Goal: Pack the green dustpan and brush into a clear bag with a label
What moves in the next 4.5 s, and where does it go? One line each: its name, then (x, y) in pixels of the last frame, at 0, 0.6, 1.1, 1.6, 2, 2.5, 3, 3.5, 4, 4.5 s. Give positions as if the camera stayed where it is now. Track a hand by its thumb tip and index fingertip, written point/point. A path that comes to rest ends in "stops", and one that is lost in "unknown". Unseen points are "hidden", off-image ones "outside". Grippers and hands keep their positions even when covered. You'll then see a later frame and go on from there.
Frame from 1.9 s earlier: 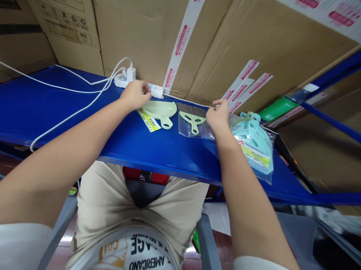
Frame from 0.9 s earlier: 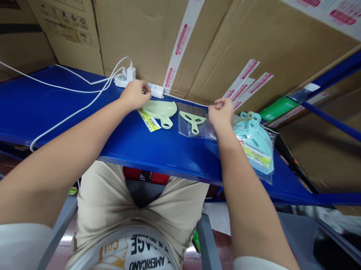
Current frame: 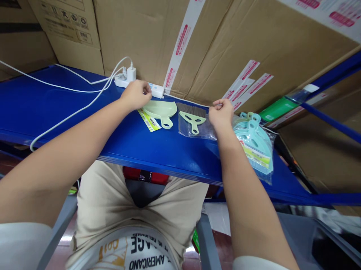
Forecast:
green hand brush: (192, 118) (192, 118) (188, 115) (199, 96) (172, 96) (160, 100) (152, 108) (152, 109) (152, 109) (158, 109)
left hand: (148, 98)/(151, 96) (148, 99)/(152, 95) (148, 99)/(152, 97) (148, 98)/(151, 95) (140, 95)/(142, 94) (141, 91)/(142, 94) (144, 97)/(144, 99) (142, 101)/(142, 100) (140, 103)/(142, 101) (138, 102)/(140, 100)
right hand: (209, 112)/(211, 105) (199, 115)/(199, 113) (187, 123)/(188, 123) (192, 109)/(194, 108) (170, 112)/(167, 109) (159, 110)/(160, 111) (159, 112)/(156, 117) (156, 110)/(154, 115) (157, 115)/(157, 116) (161, 117)/(161, 123)

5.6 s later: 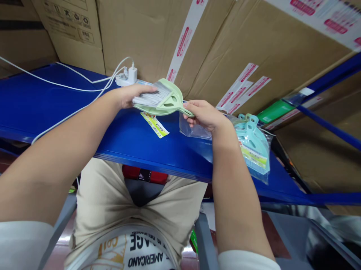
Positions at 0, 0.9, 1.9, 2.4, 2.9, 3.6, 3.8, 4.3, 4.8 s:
clear plastic bag: (195, 127) (195, 127) (195, 124) (188, 119) (183, 111) (188, 104) (186, 105) (186, 104) (183, 103)
left hand: (157, 92)/(159, 95) (156, 95)/(161, 96) (155, 98)/(157, 90) (155, 100)/(157, 92) (156, 98)/(159, 91) (162, 99)/(164, 91) (164, 99)/(166, 92) (159, 96)/(161, 88) (159, 94)/(162, 87)
right hand: (173, 106)/(184, 113) (174, 111)/(182, 112) (189, 109)/(193, 109) (189, 119)/(189, 111) (183, 110)/(183, 101) (180, 105)/(178, 95) (181, 104)/(179, 95) (204, 96)/(202, 93) (196, 112)/(195, 108)

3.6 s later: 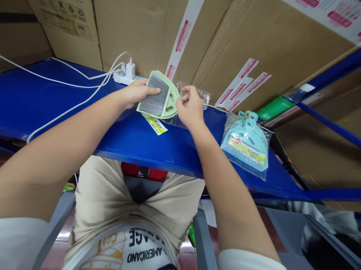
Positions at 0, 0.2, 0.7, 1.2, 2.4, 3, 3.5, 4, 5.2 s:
green dustpan: (162, 96) (163, 98) (162, 95) (163, 94) (171, 97) (178, 96) (180, 106) stops
green hand brush: (161, 97) (162, 100) (160, 96) (161, 95) (171, 98) (178, 96) (180, 106) stops
clear plastic bag: (186, 101) (185, 102) (184, 101) (182, 100) (173, 99) (172, 96) (176, 105) stops
left hand: (160, 95)/(162, 88) (162, 96)/(164, 88) (157, 93)/(159, 85) (157, 91)/(160, 84) (153, 85)/(152, 87) (153, 93)/(147, 82) (147, 100)/(150, 98) (163, 107)/(163, 107) (158, 105)/(159, 107)
right hand: (179, 102)/(177, 91) (179, 101)/(177, 91) (203, 93)/(201, 90) (195, 109)/(194, 105) (193, 105)/(197, 102) (202, 103)/(204, 98) (204, 113)/(201, 107) (202, 113)/(203, 106) (196, 109)/(200, 105)

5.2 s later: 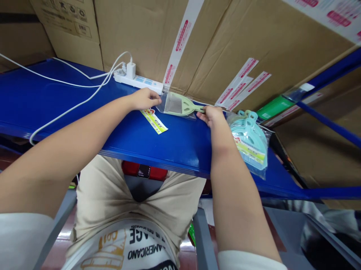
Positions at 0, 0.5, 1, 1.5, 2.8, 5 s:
clear plastic bag: (176, 105) (175, 106) (175, 106) (175, 106) (170, 115) (171, 116)
yellow paper label: (155, 121) (155, 121) (154, 123) (155, 122) (157, 103) (170, 112)
left hand: (159, 105)/(159, 106) (153, 91)/(156, 88) (153, 116)/(156, 111) (148, 121)/(154, 112) (161, 104)/(163, 95) (168, 110)/(170, 97)
right hand: (196, 109)/(200, 104) (244, 97)/(244, 92) unknown

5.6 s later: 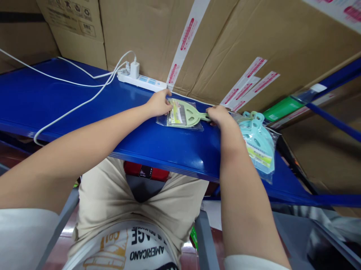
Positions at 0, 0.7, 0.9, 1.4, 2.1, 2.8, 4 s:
left hand: (167, 109)/(173, 98) (169, 115)/(176, 104) (170, 114)/(176, 104) (170, 113)/(177, 103) (171, 120)/(178, 109) (173, 118)/(177, 110) (162, 109)/(166, 100)

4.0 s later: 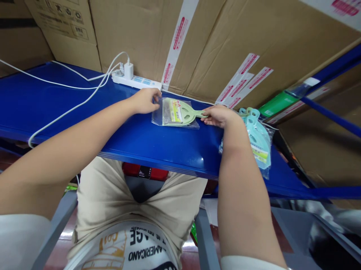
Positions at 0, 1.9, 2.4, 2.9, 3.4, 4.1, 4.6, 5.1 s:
green dustpan: (179, 113) (66, 79) (61, 77) stops
green hand brush: (180, 113) (66, 78) (62, 76) stops
clear plastic bag: (175, 113) (62, 82) (57, 79) stops
yellow paper label: (175, 112) (64, 80) (59, 76) stops
bagged blue dustpan set: (257, 140) (257, 140) (257, 140) (241, 142) (185, 112) (180, 106) (181, 103) (182, 100)
left hand: (157, 109)/(161, 100) (39, 84)/(35, 77) (157, 75)/(157, 73) (169, 107)/(172, 109) (165, 100)/(169, 100) (161, 104)/(164, 100) (158, 105)/(161, 98) (161, 101)/(160, 96)
right hand: (200, 117)/(197, 114) (88, 44)/(78, 38) (259, 110)/(257, 119) (243, 118)/(250, 124) (200, 100)/(201, 101) (207, 94)/(206, 97) (206, 85)/(206, 93) (210, 86)/(211, 93)

